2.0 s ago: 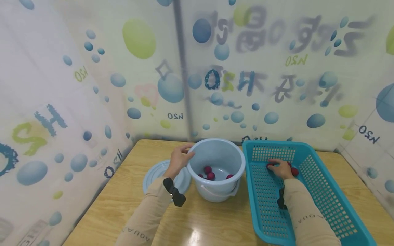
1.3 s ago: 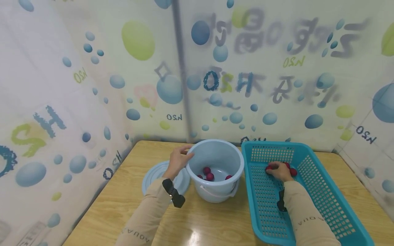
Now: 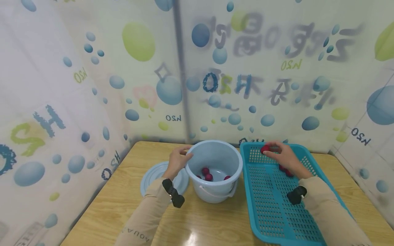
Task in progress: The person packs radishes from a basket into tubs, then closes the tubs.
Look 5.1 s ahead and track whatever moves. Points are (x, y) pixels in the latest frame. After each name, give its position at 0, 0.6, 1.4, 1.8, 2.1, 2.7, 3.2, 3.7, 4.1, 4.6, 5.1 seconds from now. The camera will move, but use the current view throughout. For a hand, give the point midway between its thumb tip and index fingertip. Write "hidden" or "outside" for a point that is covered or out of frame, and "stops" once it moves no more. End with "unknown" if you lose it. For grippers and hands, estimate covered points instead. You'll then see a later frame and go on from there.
red radish: (265, 149) (257, 143) (231, 145) (223, 147) (222, 148) (218, 178) stops
right hand: (262, 148) (254, 141) (226, 144) (218, 146) (217, 147) (221, 148) (242, 139) (270, 144) (280, 155) (287, 165) (285, 168)

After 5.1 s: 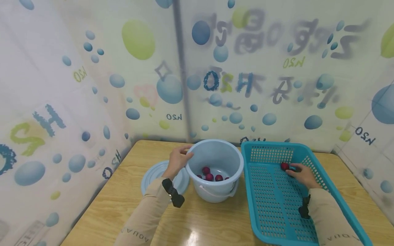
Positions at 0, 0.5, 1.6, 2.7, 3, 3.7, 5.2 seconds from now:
red radish: (291, 173) hidden (287, 174) (285, 167) (281, 162) (272, 150) (233, 136)

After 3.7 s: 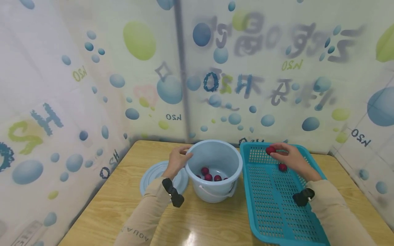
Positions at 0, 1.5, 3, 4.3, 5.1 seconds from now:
red radish: (270, 150) (232, 136) (223, 150) hidden hidden
right hand: (268, 149) (229, 136) (220, 149) (256, 139) (280, 153)

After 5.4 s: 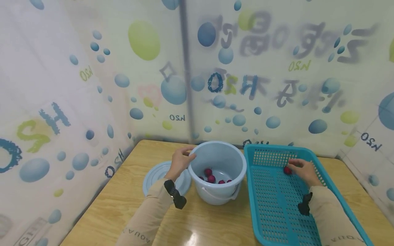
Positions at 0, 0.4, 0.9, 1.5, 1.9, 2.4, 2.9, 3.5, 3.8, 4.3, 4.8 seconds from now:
red radish: (288, 170) (287, 170) (287, 170) (283, 172) (281, 174) (279, 175) (280, 174) (280, 166) (277, 161) (270, 152) (261, 146)
right hand: (286, 162) (287, 169) (288, 170) (283, 172) (281, 172) (278, 174) (279, 173) (276, 164) (274, 160) (266, 152) (259, 146)

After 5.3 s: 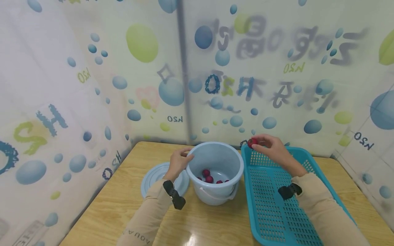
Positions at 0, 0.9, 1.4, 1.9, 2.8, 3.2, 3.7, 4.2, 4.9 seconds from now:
red radish: (252, 143) (240, 140) (230, 148) (226, 154) (226, 178) stops
left hand: (189, 153) (189, 153) (189, 152) (189, 153) (189, 153) (189, 152) (189, 150) (172, 151) (146, 156)
right hand: (249, 142) (236, 140) (225, 148) (221, 154) (224, 149) (230, 145) (237, 142) (222, 138) (176, 140)

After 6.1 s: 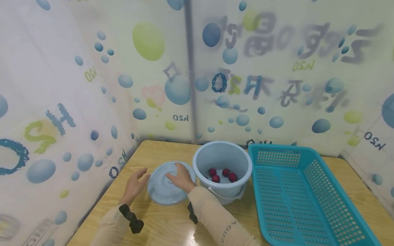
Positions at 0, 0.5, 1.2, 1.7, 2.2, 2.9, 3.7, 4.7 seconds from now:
light blue round tub lid: (171, 183) (171, 183) (170, 183) (168, 183) (166, 183) (165, 181) (165, 181) (156, 178)
left hand: (144, 171) (144, 175) (144, 182) (143, 184) (139, 184) (138, 184) (137, 184) (129, 179)
right hand: (168, 168) (181, 169) (183, 174) (184, 174) (185, 178) (183, 179) (183, 179) (177, 173)

